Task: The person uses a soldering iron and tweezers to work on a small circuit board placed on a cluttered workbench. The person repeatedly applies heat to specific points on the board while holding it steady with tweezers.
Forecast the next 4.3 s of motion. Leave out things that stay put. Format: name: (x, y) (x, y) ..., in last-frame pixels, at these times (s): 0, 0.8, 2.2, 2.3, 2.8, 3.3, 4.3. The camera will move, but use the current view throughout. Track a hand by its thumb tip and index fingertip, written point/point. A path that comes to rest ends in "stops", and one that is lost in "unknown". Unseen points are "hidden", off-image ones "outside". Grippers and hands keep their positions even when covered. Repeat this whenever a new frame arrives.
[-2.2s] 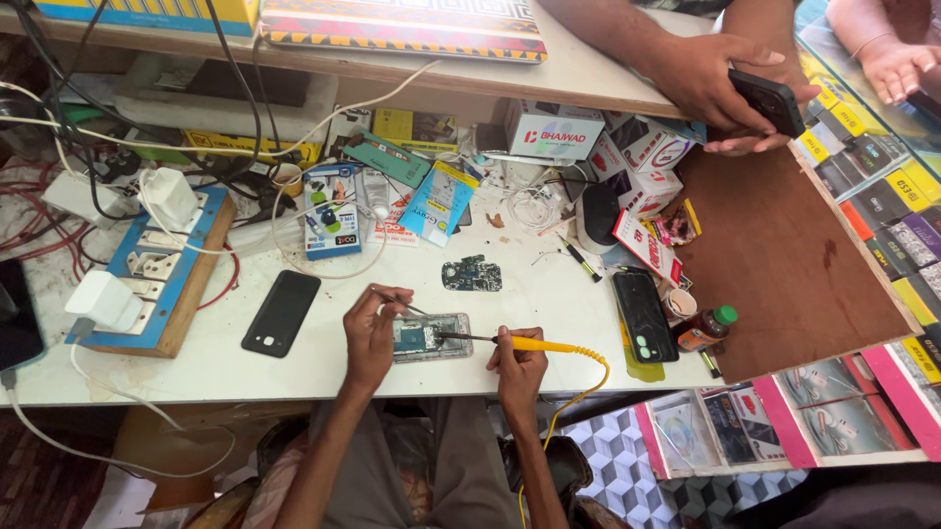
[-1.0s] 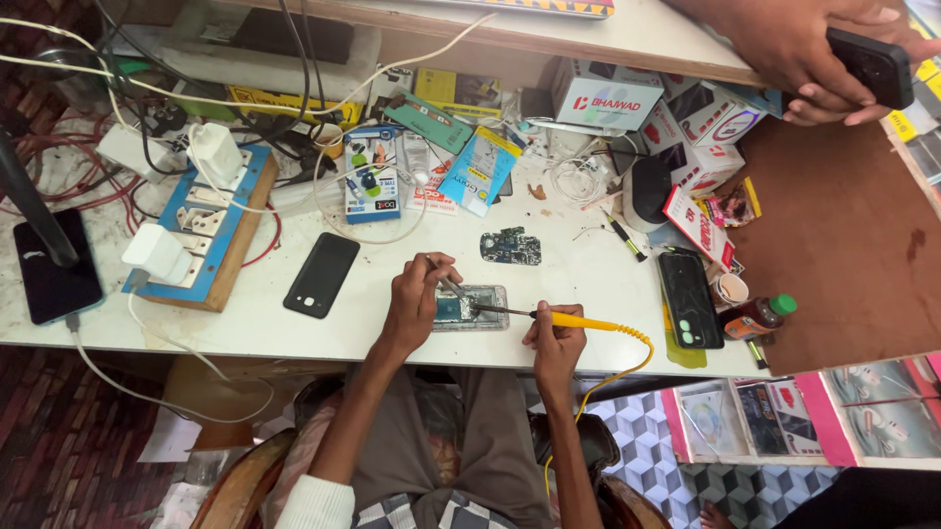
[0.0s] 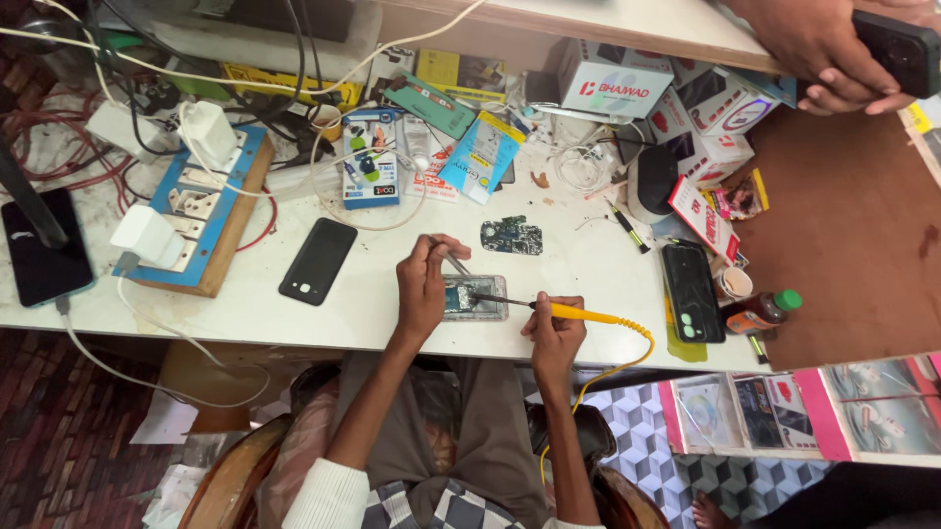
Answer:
left hand: (442, 241)/(455, 244) (429, 236)/(446, 243) (449, 248)/(457, 246) (450, 248)/(460, 243) (461, 254)/(470, 238) (461, 260)/(472, 244) (460, 262)/(466, 256)

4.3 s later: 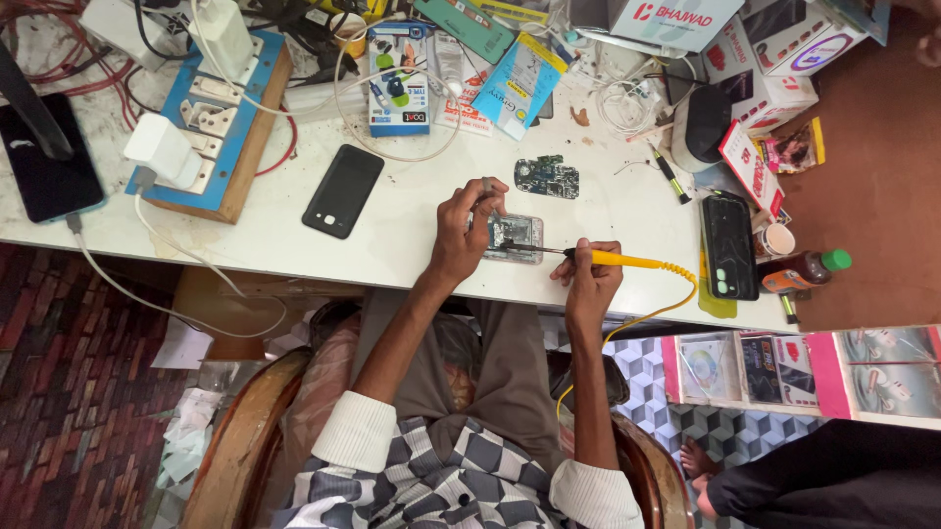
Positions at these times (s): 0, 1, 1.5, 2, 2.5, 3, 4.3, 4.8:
yellow soldering iron: (597, 257) (600, 259) (603, 259) (606, 271) (584, 260) (577, 271) (596, 266) (603, 251)
right hand: (585, 241)/(586, 249) (586, 241)/(593, 251) (589, 241)/(593, 252) (597, 251)/(597, 258) (568, 247)/(579, 249) (559, 259)/(576, 262) (580, 251)/(595, 250) (589, 238)/(598, 234)

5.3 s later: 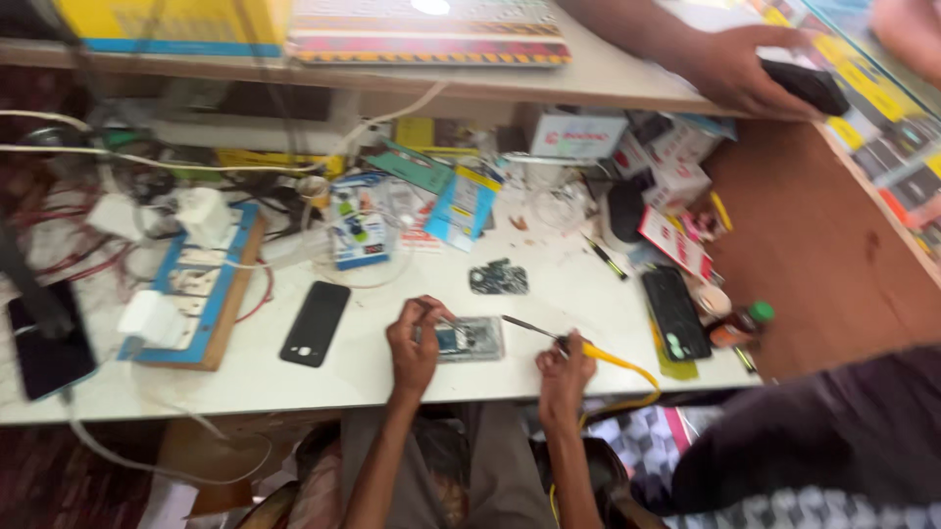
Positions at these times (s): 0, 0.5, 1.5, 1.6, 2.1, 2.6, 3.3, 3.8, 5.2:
yellow soldering iron: (582, 347) (564, 352) (553, 350) stops
right hand: (576, 331)/(573, 340) (550, 337)/(552, 344) (539, 336)/(545, 344) stops

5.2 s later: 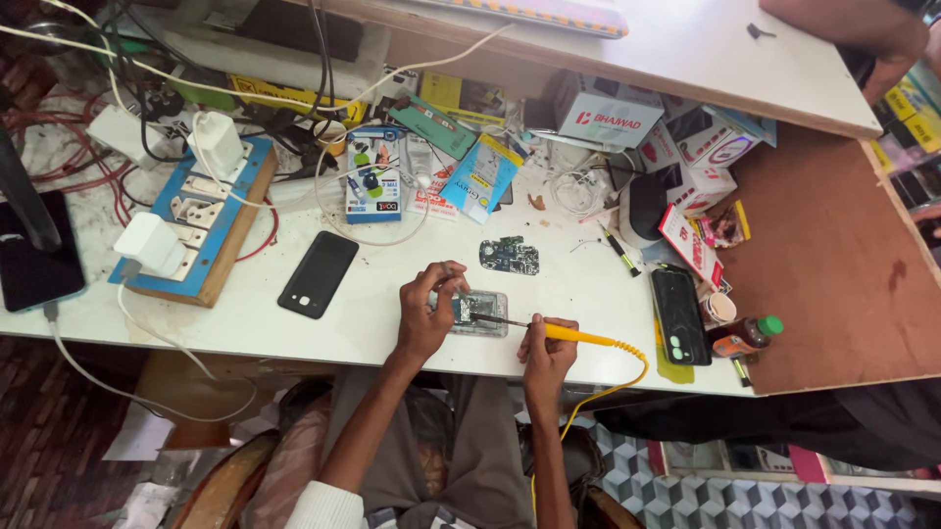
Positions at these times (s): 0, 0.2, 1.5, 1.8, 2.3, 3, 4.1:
right hand: (537, 318)/(544, 323) (540, 318)/(546, 323) (544, 312)/(548, 319) (553, 302)/(550, 312) (550, 302)/(548, 312) (551, 307)/(550, 317) (552, 311)/(553, 322)

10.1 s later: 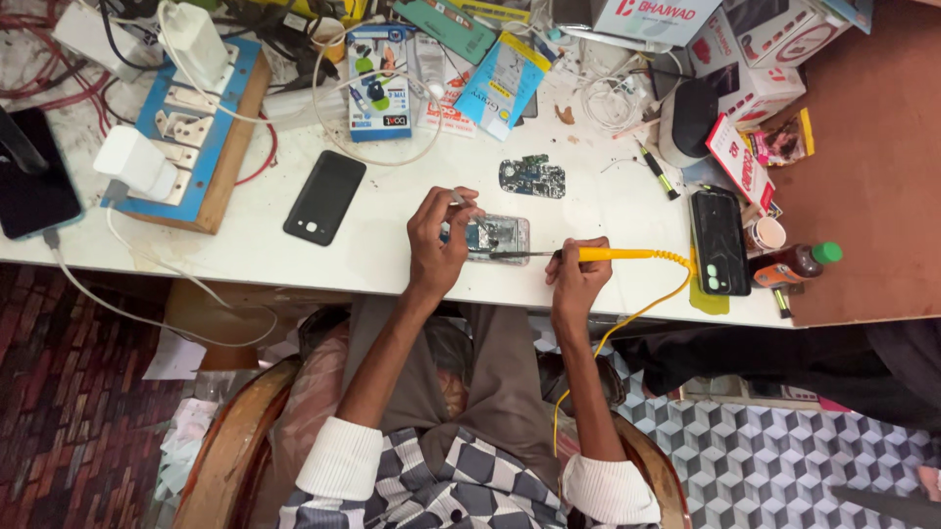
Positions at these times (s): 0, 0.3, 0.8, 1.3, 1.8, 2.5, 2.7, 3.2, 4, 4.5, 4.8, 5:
yellow soldering iron: (585, 254) (589, 255) (592, 252) (588, 252) (591, 254) (589, 253) (588, 252) (585, 252) (565, 260) stops
metal tweezers: (469, 209) (467, 209) (468, 210) (470, 211) (470, 212) (470, 212) (471, 214) (471, 213) (472, 210) (472, 213) (434, 219) (430, 209)
left hand: (468, 208)/(473, 197) (471, 207)/(472, 201) (472, 207)/(476, 197) (471, 209)/(476, 200) (472, 209)/(475, 201) (474, 206)/(476, 206) (471, 210)/(476, 204) (473, 211)/(477, 204) (474, 209)/(479, 200) (475, 211)/(477, 204) (440, 216)/(442, 202) (432, 207)/(436, 189)
right hand: (571, 239)/(575, 249) (574, 238)/(579, 249) (579, 235)/(581, 245) (575, 236)/(579, 246) (577, 237)/(580, 247) (575, 237)/(577, 245) (576, 236)/(578, 246) (571, 235)/(574, 246) (552, 245)/(555, 253) stops

